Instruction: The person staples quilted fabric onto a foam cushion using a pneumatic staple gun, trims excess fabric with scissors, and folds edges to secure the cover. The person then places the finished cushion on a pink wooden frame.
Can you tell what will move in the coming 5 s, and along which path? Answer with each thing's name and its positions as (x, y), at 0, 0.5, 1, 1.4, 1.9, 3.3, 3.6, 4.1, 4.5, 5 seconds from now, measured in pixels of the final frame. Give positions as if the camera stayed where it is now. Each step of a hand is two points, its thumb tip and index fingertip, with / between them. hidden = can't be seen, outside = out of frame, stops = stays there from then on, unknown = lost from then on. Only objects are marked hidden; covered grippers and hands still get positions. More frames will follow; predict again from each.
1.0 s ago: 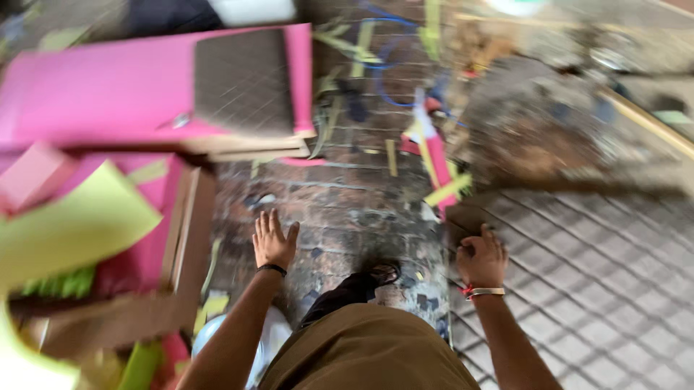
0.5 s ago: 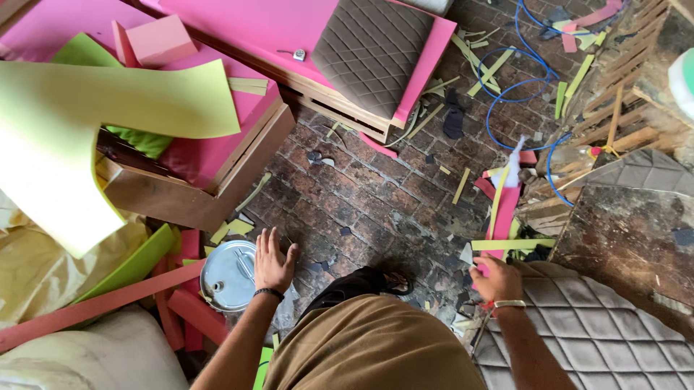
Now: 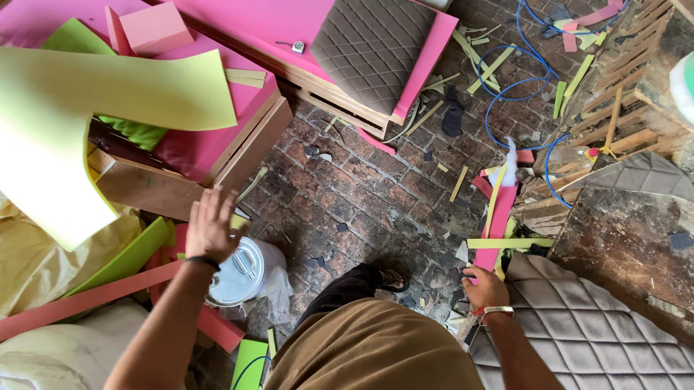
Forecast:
left hand: (252, 226)/(239, 193) (301, 204)/(280, 191) (277, 231)/(262, 236) (308, 274)/(298, 287) (357, 282)/(351, 298) (337, 388)/outside outside outside outside (463, 382)/(524, 387)
right hand: (461, 277)/(464, 267) (443, 253)/(447, 245) (328, 199)/(301, 182) (282, 119)/(244, 105) (286, 154)/(247, 151) (350, 200)/(338, 198) (313, 272)/(300, 277) outside outside outside

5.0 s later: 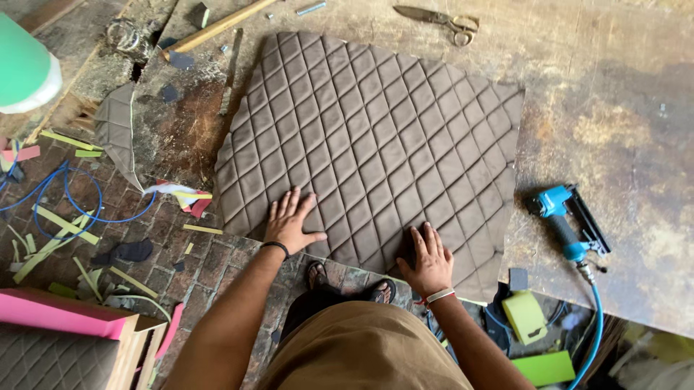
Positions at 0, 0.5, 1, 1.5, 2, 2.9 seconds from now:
large brown quilted fabric-covered cushion: (371, 160) (371, 160) (371, 160) (371, 160) (371, 160) (388, 101)
left hand: (328, 238)/(316, 191) (300, 213)/(278, 166) (362, 231)/(363, 198) (295, 193)/(285, 161) (302, 219)/(328, 194) (310, 140)/(305, 93)
right hand: (397, 261)/(413, 225) (396, 258)/(411, 219) (391, 253)/(412, 216) (392, 253)/(413, 215) (381, 268)/(413, 217) (435, 132)/(434, 88)

